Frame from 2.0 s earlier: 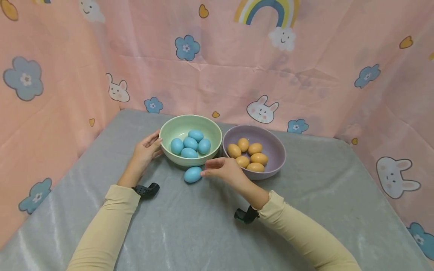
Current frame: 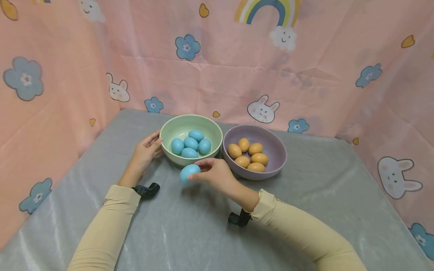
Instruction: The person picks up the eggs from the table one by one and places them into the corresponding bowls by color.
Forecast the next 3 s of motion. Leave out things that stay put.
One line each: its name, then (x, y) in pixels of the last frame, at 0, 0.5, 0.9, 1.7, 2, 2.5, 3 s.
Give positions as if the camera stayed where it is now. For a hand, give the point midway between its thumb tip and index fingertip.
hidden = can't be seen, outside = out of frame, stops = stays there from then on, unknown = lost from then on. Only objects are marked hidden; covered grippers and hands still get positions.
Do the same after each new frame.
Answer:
blue egg: (190, 174) (195, 137) (190, 125) (188, 130) (185, 131) (184, 136) (184, 136)
right hand: (198, 170) (202, 135) (197, 123) (193, 127) (192, 129) (195, 132) (209, 127)

